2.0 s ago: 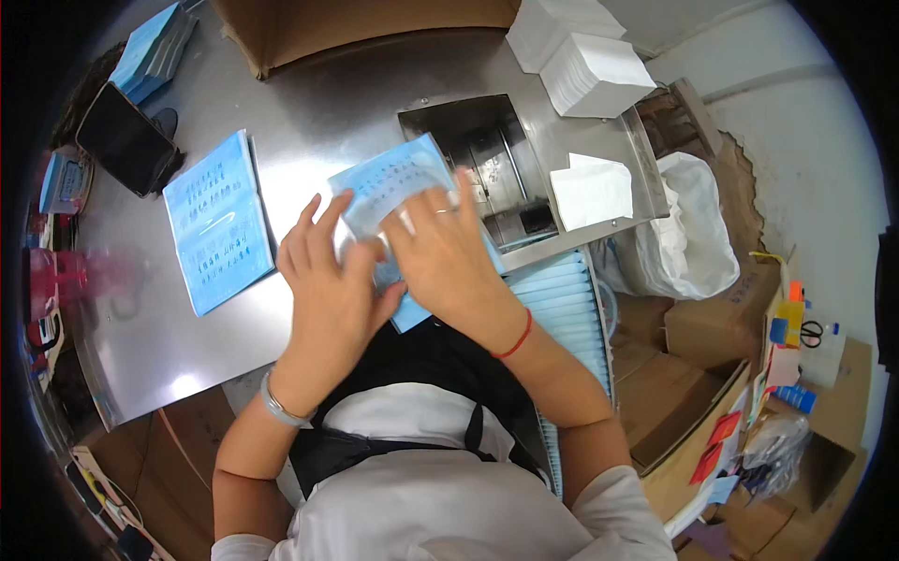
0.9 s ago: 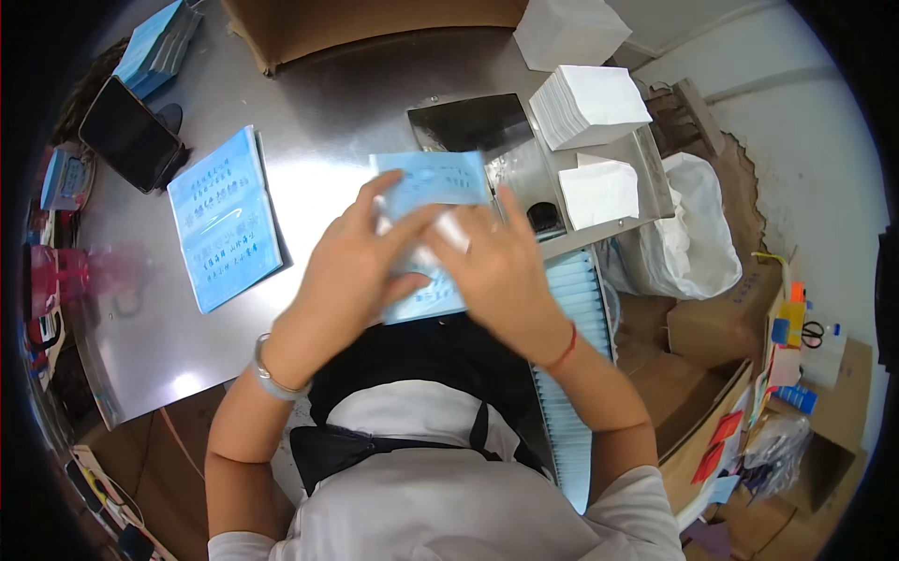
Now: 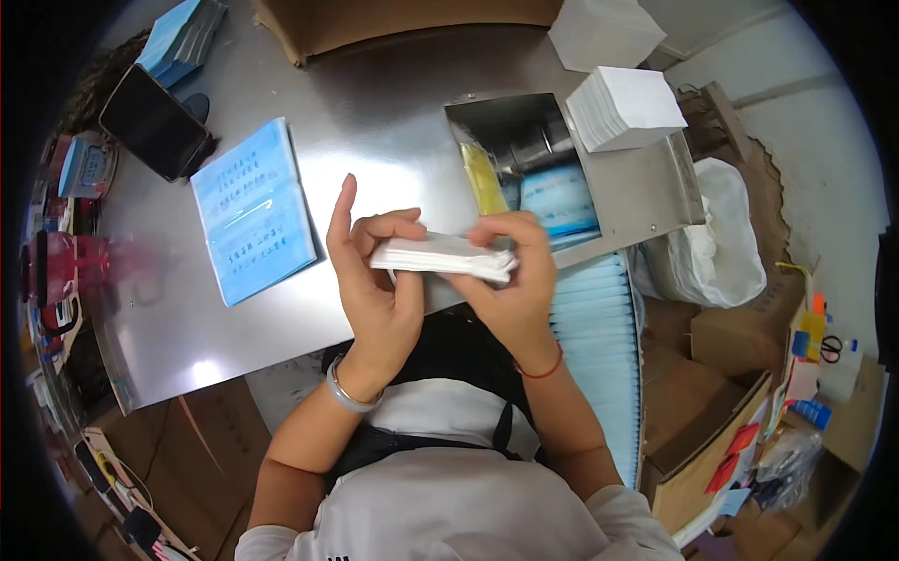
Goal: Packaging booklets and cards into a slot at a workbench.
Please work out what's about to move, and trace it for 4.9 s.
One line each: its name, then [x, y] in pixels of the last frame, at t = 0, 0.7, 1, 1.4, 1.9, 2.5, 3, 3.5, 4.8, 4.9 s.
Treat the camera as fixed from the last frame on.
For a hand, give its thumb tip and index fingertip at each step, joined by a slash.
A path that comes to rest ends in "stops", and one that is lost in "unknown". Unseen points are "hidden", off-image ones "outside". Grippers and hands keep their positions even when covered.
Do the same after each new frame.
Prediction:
blue printed plastic sleeve: [254, 210] [249, 205] [260, 205] [329, 219] [447, 230] [447, 224] [461, 234] [537, 171] hidden hidden
blue printed plastic sleeve: hidden hidden hidden hidden [251, 209] [251, 209] [251, 209] [246, 206] [436, 222] [449, 231]
tall stack of white tissues: [625, 108] [623, 100] [605, 103] [620, 178] [628, 183] stops
folded white tissues: hidden hidden hidden [661, 149] [443, 273] hidden hidden hidden hidden hidden
folded white tissues: hidden hidden hidden hidden hidden [654, 163] [443, 279] hidden hidden hidden
left hand: [407, 254]/[353, 172] [253, 252]/[246, 205] [255, 244]/[238, 204] [340, 247]/[323, 236] [413, 279]/[409, 238] [466, 257]/[449, 208] [415, 263]/[438, 211] [253, 248]/[219, 220] [473, 254]/[455, 204] [470, 258]/[441, 206]
right hand: [437, 265]/[476, 224] [654, 74]/[652, 77] [638, 82]/[650, 71] [636, 171]/[636, 159] [445, 297]/[426, 275] [622, 190]/[633, 164] [450, 297]/[439, 269] [582, 180]/[598, 167] [611, 188]/[620, 166] [615, 197]/[620, 171]

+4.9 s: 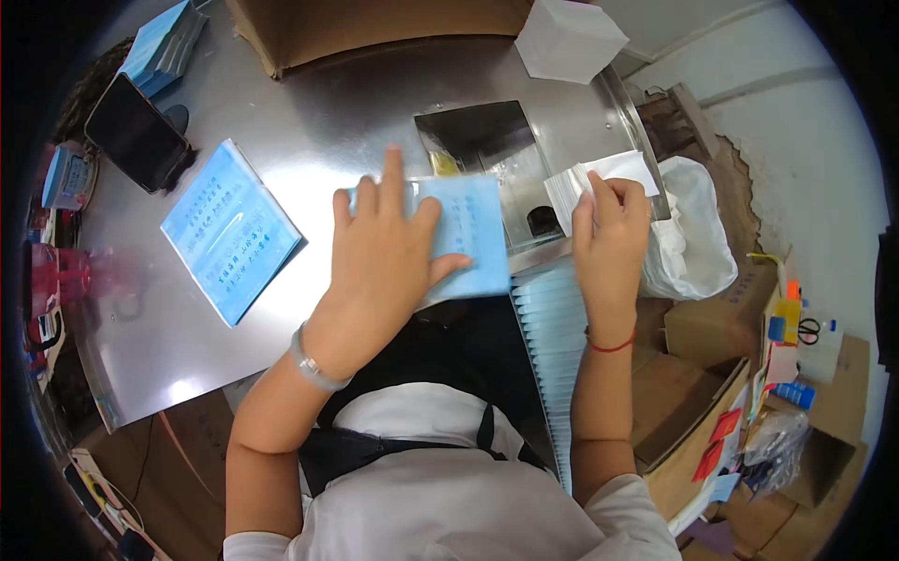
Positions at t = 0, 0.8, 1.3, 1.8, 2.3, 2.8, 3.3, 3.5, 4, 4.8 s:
blue printed plastic sleeve: [428, 238] [460, 202] [515, 188] [515, 188] hidden hidden hidden hidden hidden hidden
blue printed plastic sleeve: [232, 230] [232, 230] [240, 225] [442, 246] [422, 240] [433, 235] [457, 216] [485, 191] [522, 191] hidden
blue printed plastic sleeve: hidden hidden hidden [239, 228] [239, 228] [239, 228] [239, 228] [239, 228] [423, 246] [423, 231]
folded white tissues: [618, 174] [455, 178] hidden hidden hidden hidden hidden hidden hidden hidden
folded white tissues: hidden hidden [612, 174] [608, 176] [422, 240] hidden hidden hidden hidden hidden
left hand: [450, 264]/[421, 214] [318, 247]/[284, 209] [245, 269]/[222, 263] [437, 291]/[437, 259] [414, 295]/[418, 265] [449, 269]/[428, 223] [442, 280]/[506, 231] [364, 294]/[350, 244] [427, 288]/[407, 262] [437, 275]/[423, 231]
right hand: [588, 200]/[592, 175] [470, 191]/[472, 181] [584, 197]/[593, 179] [601, 210]/[603, 176] [490, 245]/[471, 221] [591, 207]/[592, 178] [459, 221]/[460, 212] [514, 181]/[516, 173] [592, 212]/[590, 181] [574, 197]/[586, 177]

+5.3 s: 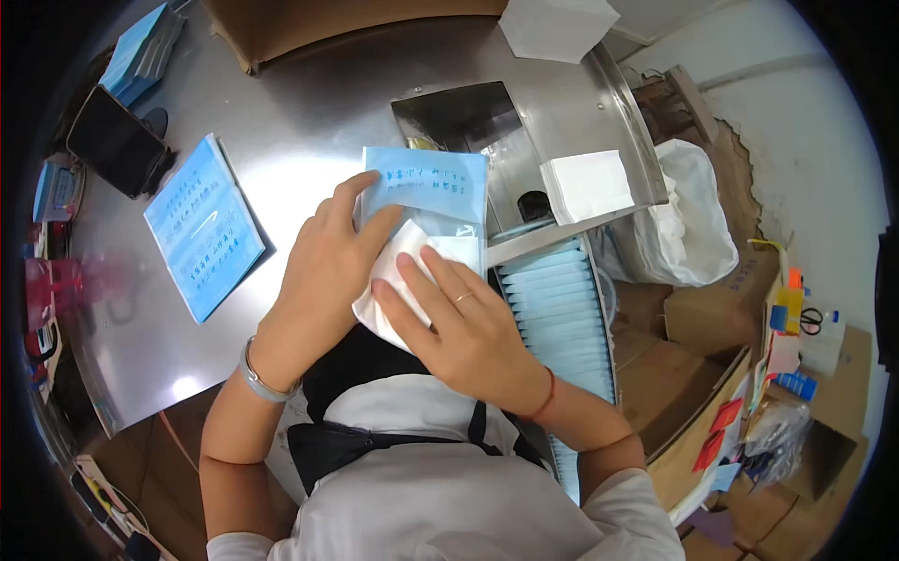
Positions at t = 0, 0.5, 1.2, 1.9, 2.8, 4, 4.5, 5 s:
blue printed plastic sleeve: [426, 227] [494, 169] hidden hidden hidden hidden hidden hidden
blue printed plastic sleeve: [204, 227] [200, 217] [413, 223] [367, 227] [412, 205] hidden hidden hidden
blue printed plastic sleeve: hidden hidden [200, 232] [200, 232] [200, 232] [392, 225] [372, 218] [423, 245]
tall stack of white tissues: [556, 27] [556, 27] [556, 27] [556, 27] [556, 27] [556, 27] [543, 47] [590, 92]
folded white tissues: hidden [588, 174] [385, 301] hidden hidden hidden hidden hidden
folded white tissues: hidden hidden hidden hidden hidden [401, 231] [424, 259] [445, 284]
left hand: [377, 263]/[400, 208] [221, 253]/[199, 238] [357, 279]/[368, 227] [396, 228]/[392, 208] [422, 275]/[466, 193] [362, 278]/[350, 239] [401, 264]/[379, 202] [400, 300]/[406, 244]
right hand: [442, 276]/[418, 257] [541, 180]/[549, 169] [404, 314]/[378, 292] [558, 190]/[565, 164] [421, 208]/[419, 190] [423, 242]/[388, 214] [542, 17]/[555, 22] [568, 155]/[556, 115]

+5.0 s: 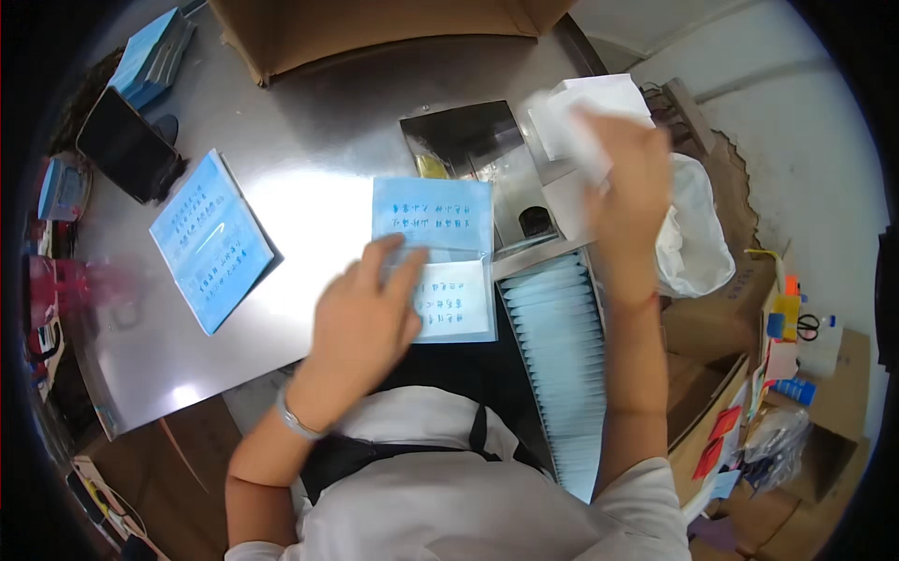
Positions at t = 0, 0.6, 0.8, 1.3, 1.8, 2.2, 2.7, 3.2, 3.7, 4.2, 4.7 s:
blue printed plastic sleeve: [433, 259] [491, 197] [491, 197] [491, 197] hidden hidden hidden hidden hidden hidden hidden
blue printed plastic sleeve: [211, 241] [211, 241] [215, 228] [214, 238] [426, 242] [419, 234] [414, 232] [437, 239] [502, 192] [502, 192] hidden
blue printed plastic sleeve: hidden hidden hidden hidden [217, 244] [217, 244] [217, 244] [217, 244] [212, 236] [215, 240] [399, 254]
tall stack of white tissues: [597, 109] [597, 109] [597, 109] [581, 117] [589, 196] stops
folded white tissues: hidden hidden hidden [614, 94] [610, 161] [413, 213] hidden hidden hidden hidden hidden
folded white tissues: hidden hidden hidden hidden hidden hidden hidden hidden hidden [607, 180] [416, 261]
left hand: [408, 312]/[415, 258] [331, 285]/[314, 248] [236, 263]/[210, 239] [226, 277]/[206, 255] [431, 300]/[420, 264] [389, 286]/[390, 269] [448, 266]/[425, 213] [413, 290]/[455, 231] [224, 270]/[202, 251] [251, 275]/[230, 272] [368, 289]/[366, 251]
right hand: [571, 173]/[559, 135] [514, 200]/[519, 185] [575, 210]/[586, 190] [580, 110]/[594, 93] [603, 195]/[600, 153] [423, 249]/[413, 229] [598, 185]/[602, 156] [443, 246]/[436, 225] [579, 174]/[589, 155] [602, 204]/[611, 165] [420, 291]/[402, 264]

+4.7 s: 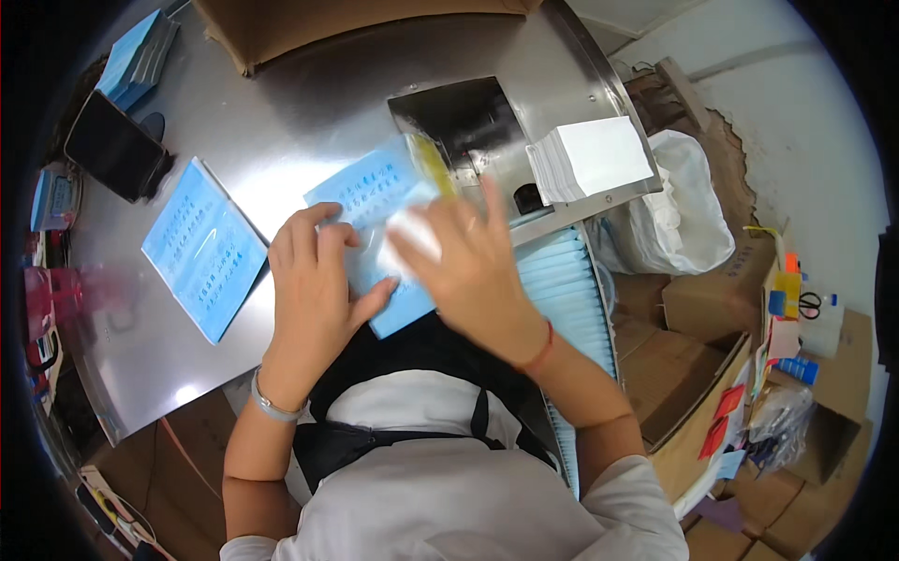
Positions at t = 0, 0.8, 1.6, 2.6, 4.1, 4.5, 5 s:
blue printed plastic sleeve: [391, 236] [416, 226] [501, 169] hidden hidden hidden hidden
blue printed plastic sleeve: [204, 250] [204, 250] [204, 250] [207, 232] [397, 219] [418, 220] [491, 157]
folded white tissues: [407, 241] [425, 270] hidden hidden hidden hidden hidden
folded white tissues: hidden hidden hidden hidden [603, 148] [398, 285] hidden
left hand: [360, 273]/[357, 234] [406, 275]/[388, 227] [379, 271]/[383, 241] [227, 257]/[214, 260] [434, 248]/[411, 195] [369, 252]/[391, 198] [228, 261]/[200, 246]
right hand: [412, 272]/[393, 244] [593, 183]/[587, 142] [488, 286]/[487, 289] [574, 164]/[581, 144] [575, 175]/[583, 149] [418, 292]/[394, 263] [547, 161]/[550, 146]

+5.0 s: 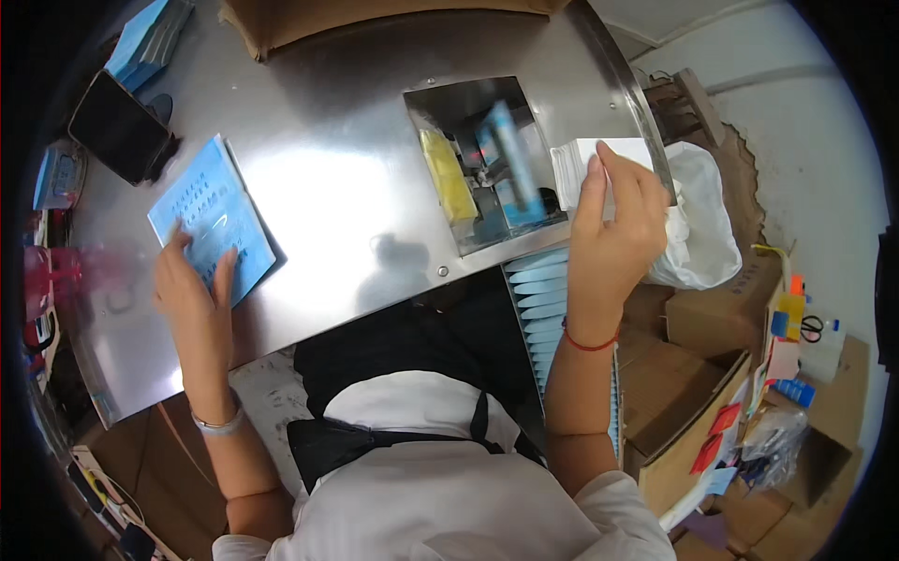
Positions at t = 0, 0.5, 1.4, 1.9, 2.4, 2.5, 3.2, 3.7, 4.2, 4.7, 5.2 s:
blue printed plastic sleeve: [212, 224] [426, 233] [425, 213] [452, 199] [522, 166] [522, 166] hidden hidden hidden hidden hidden
blue printed plastic sleeve: hidden [205, 229] [205, 229] [205, 229] [205, 218] [282, 218] [391, 211] [423, 223] [453, 157] [518, 171] hidden
blue printed plastic sleeve: hidden hidden hidden hidden hidden [203, 231] [203, 231] [203, 231] [203, 231] [285, 226] [399, 217]
folded white tissues: hidden hidden hidden hidden [618, 159] [621, 161] [413, 231] [429, 273] hidden hidden hidden
folded white tissues: hidden hidden hidden hidden hidden hidden hidden [593, 174] [460, 174] hidden hidden
folded white tissues: hidden hidden hidden hidden hidden hidden hidden hidden hidden [604, 156] [408, 216]
left hand: [232, 249]/[205, 232] [430, 278]/[430, 244] [424, 260]/[402, 213] [444, 280]/[493, 227] [233, 236]/[210, 231] [302, 231]/[271, 220] [397, 276]/[400, 249] [406, 270]/[387, 222] [440, 284]/[464, 238] [303, 238]/[281, 222] [353, 255]/[349, 225]
right hand: [566, 168]/[569, 153] [610, 196]/[608, 158] [591, 186]/[596, 162] [452, 196]/[451, 185] [575, 169]/[590, 154] [583, 171]/[592, 154] [460, 210]/[438, 190] [596, 186]/[595, 161] [460, 178]/[459, 171] [568, 174]/[578, 156] [406, 244]/[393, 219]

